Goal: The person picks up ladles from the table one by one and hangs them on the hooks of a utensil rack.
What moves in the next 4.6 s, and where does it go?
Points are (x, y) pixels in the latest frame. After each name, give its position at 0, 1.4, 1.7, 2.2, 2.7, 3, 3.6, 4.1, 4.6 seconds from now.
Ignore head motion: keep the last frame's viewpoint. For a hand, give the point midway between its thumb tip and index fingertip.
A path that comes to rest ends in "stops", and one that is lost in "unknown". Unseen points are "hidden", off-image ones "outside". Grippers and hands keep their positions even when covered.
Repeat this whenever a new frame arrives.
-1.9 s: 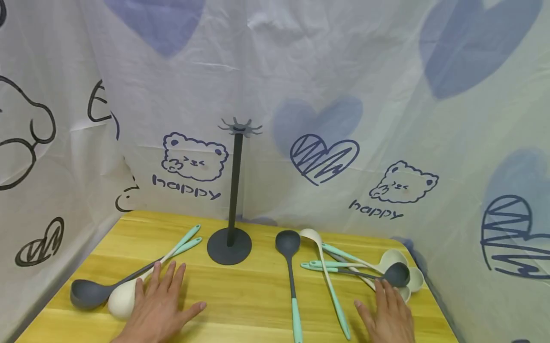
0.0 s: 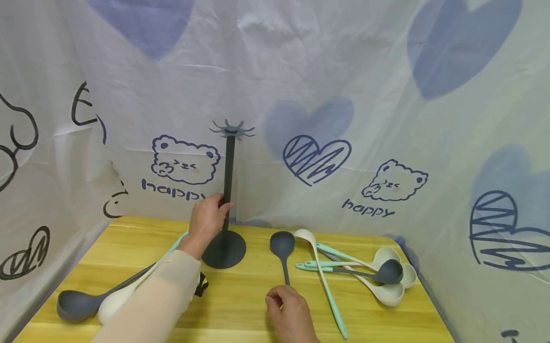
dark utensil rack: (228, 191) (254, 219) (258, 226) stops
left hand: (230, 201) (257, 231) (261, 240) (265, 240) (265, 242) (264, 244) stops
right hand: (265, 292) (285, 286) (288, 286) (289, 286) (288, 285) (288, 286) (292, 285) (294, 282) (292, 273)

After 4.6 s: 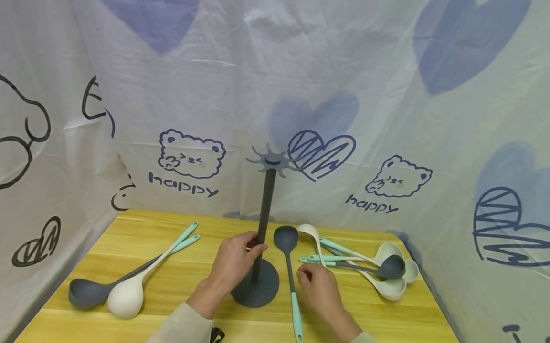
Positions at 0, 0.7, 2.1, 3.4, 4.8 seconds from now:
dark ladle with mint handle: (291, 277) (291, 277) (291, 277) (303, 250) (297, 243)
right hand: (295, 267) (294, 264) (288, 275) (298, 242) (292, 239)

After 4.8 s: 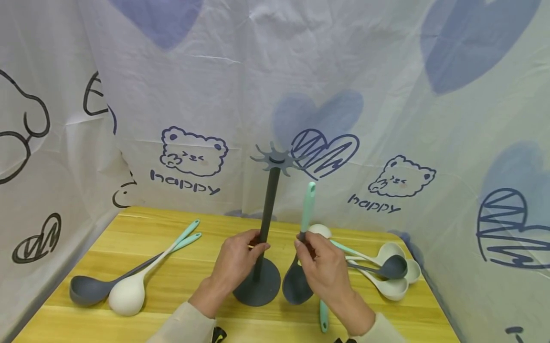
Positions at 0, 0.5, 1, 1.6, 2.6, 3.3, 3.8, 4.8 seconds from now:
dark ladle with mint handle: (301, 243) (295, 241) (287, 245) (282, 245) (276, 239) (274, 238) (272, 235) (271, 232)
right hand: (294, 239) (290, 236) (281, 238) (277, 237) (271, 232) (268, 229) (268, 227) (289, 229)

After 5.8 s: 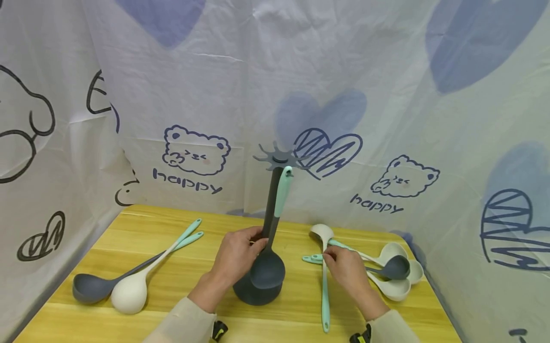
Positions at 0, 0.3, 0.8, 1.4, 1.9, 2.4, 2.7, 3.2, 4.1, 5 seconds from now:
white ladle with mint handle: (325, 271) (325, 271) (324, 270) (324, 265) (322, 253) (329, 237) (327, 233) (324, 222) (314, 221) (304, 224)
right hand: (319, 251) (320, 263) (319, 275) (318, 266) (318, 251) (322, 237) (320, 230) (321, 218) (311, 212) (301, 212)

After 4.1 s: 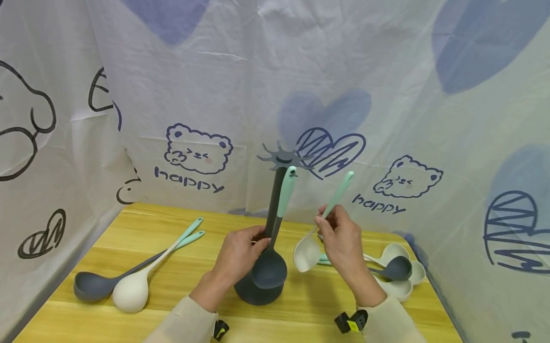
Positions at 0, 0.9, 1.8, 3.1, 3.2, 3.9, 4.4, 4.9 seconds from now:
white ladle with mint handle: (321, 222) (310, 225) (305, 229) (300, 225) (299, 224) (294, 220) stops
right hand: (314, 212) (304, 212) (298, 214) (292, 212) (291, 211) (287, 209) (287, 212) (302, 211)

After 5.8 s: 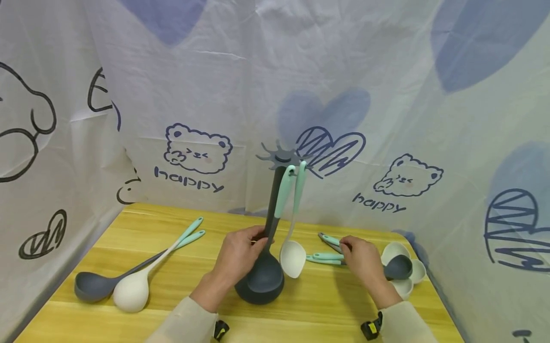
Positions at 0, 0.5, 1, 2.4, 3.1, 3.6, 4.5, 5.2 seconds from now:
dark ladle with mint handle: (345, 262) (361, 266) (361, 266) (349, 263) (338, 253) (331, 241) (323, 223) (317, 214)
right hand: (335, 240) (337, 256) (342, 260) (331, 254) (320, 237) (318, 231) (316, 212) (309, 204)

